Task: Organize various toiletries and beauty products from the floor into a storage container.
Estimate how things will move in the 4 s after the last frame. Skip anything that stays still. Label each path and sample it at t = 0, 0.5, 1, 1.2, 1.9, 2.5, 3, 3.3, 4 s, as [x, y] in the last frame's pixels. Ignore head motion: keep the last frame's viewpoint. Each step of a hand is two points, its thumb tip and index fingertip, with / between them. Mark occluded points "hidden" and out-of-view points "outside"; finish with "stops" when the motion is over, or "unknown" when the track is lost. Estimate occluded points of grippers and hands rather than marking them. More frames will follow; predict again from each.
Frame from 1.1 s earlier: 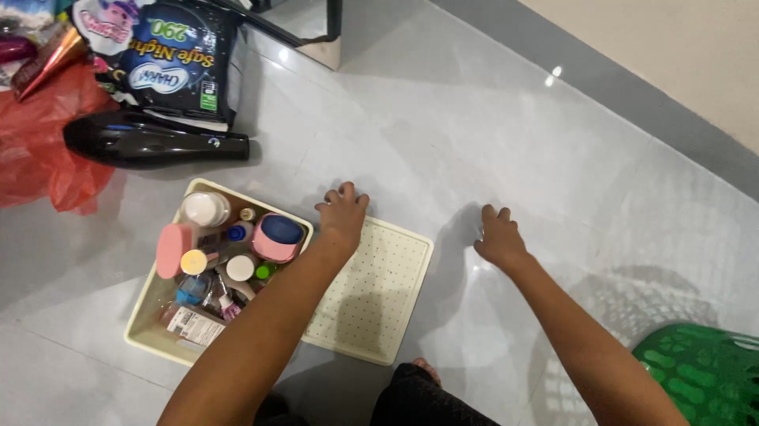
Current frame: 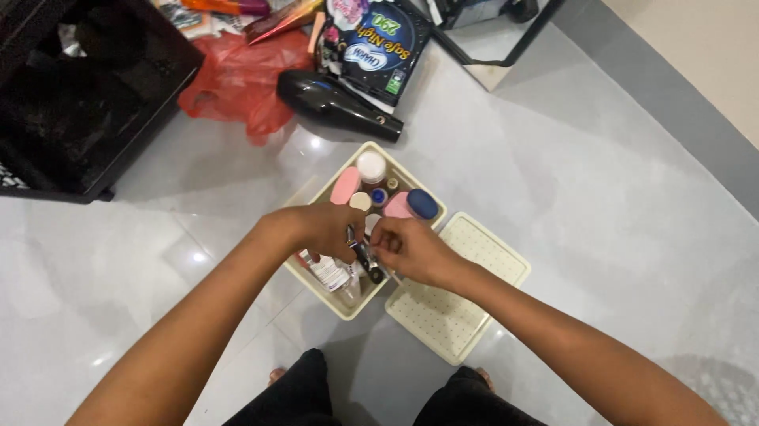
cream perforated plastic lid: [458, 288] [458, 288] [458, 288] [458, 288] [458, 288] [458, 288] [463, 282] [460, 289] [388, 191]
left hand: [350, 267]/[354, 242] [430, 230]/[431, 221] [429, 237]/[428, 237] [388, 219]/[385, 223] [338, 246]/[346, 241] [439, 220]/[442, 209] [456, 296]/[424, 261] [420, 323]/[396, 304] [330, 213]/[296, 174]
right hand: [378, 252]/[376, 248] [444, 215]/[440, 213] [470, 219]/[471, 213] [421, 207]/[413, 199] [389, 236]/[387, 232] [532, 147]/[533, 151] [514, 264]/[516, 246] [516, 252]/[514, 239] [490, 149]/[489, 128]

